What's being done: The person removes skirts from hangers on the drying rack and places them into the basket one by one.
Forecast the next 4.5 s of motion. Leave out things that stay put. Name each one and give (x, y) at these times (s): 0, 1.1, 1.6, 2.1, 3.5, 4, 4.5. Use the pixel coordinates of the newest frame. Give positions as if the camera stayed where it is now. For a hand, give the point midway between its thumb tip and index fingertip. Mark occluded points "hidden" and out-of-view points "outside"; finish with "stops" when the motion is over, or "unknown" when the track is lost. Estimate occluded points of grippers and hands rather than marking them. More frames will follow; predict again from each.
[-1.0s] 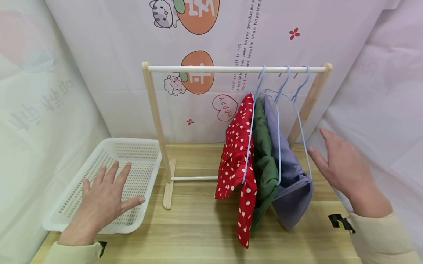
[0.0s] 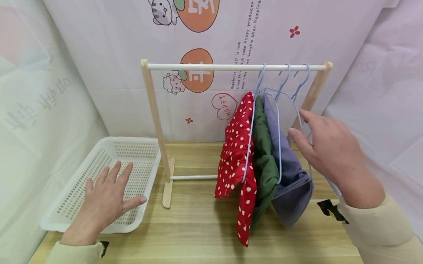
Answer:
left hand: (143, 180) (144, 177) (147, 173) (152, 163) (162, 140) (166, 134) (168, 134)
right hand: (300, 122) (269, 121) (259, 122) (255, 128) stops

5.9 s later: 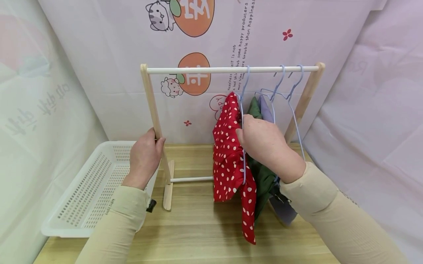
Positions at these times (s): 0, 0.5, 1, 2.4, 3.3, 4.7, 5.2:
red polka-dot skirt: (231, 158) (229, 159) (227, 159) (221, 159) (216, 159) (208, 159) (204, 160)
light blue wire hanger: (242, 121) (239, 121) (237, 121) (229, 120) (224, 120) (215, 120) (211, 120)
right hand: (246, 131) (243, 132) (241, 132) (233, 133) (227, 133) (219, 135) (216, 135)

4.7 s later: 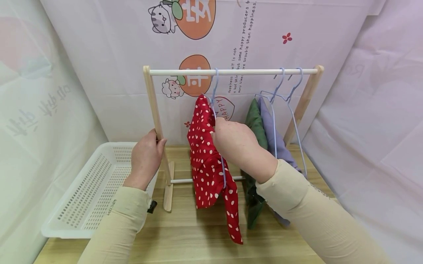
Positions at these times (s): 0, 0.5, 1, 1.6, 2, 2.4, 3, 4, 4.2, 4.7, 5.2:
red polka-dot skirt: (208, 160) (204, 160) (202, 160) (198, 159) (197, 159) (197, 159) (197, 159) (194, 160) (194, 160) (194, 160) (197, 161)
light blue wire hanger: (215, 121) (212, 121) (209, 121) (205, 121) (204, 121) (204, 121) (204, 121) (201, 123) (201, 123) (202, 125) (205, 128)
left hand: (167, 137) (167, 138) (167, 138) (167, 138) (167, 138) (167, 138) (167, 137) (165, 141) (165, 142) (165, 143) (165, 147)
right hand: (220, 136) (216, 135) (213, 135) (209, 134) (209, 134) (209, 134) (209, 135) (205, 128) (204, 125) (203, 118) (201, 109)

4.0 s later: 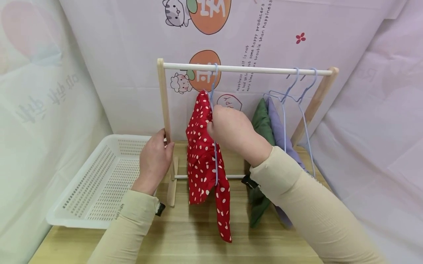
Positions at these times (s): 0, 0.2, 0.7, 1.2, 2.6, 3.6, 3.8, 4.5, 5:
light blue wire hanger: (213, 120) (213, 120) (213, 122) (216, 125) (219, 125) (221, 125) (222, 126) (224, 127) (226, 127)
left hand: (174, 136) (173, 137) (173, 138) (175, 142) (195, 158) (189, 154) stops
right hand: (217, 124) (216, 122) (215, 114) (213, 106) (214, 106) (216, 106) stops

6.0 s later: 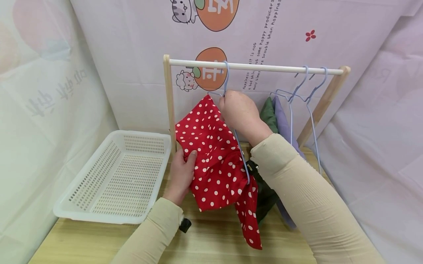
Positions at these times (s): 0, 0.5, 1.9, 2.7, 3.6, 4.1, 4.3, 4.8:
red polka-dot skirt: (215, 161) (216, 160) (218, 160) (214, 160) (209, 160) (206, 158) (204, 157) (200, 155)
left hand: (200, 150) (206, 151) (209, 148) (202, 146) (196, 142) (189, 137) (186, 135) (179, 132)

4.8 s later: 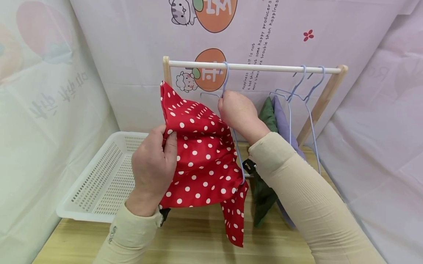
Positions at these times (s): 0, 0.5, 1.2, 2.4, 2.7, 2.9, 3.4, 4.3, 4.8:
red polka-dot skirt: (200, 154) (197, 152) (190, 149) (177, 147) (177, 147) (178, 147) (175, 146) (168, 146) (166, 146)
left hand: (179, 131) (169, 126) (152, 120) (126, 115) (125, 115) (123, 115) (118, 114) (107, 115) (104, 114)

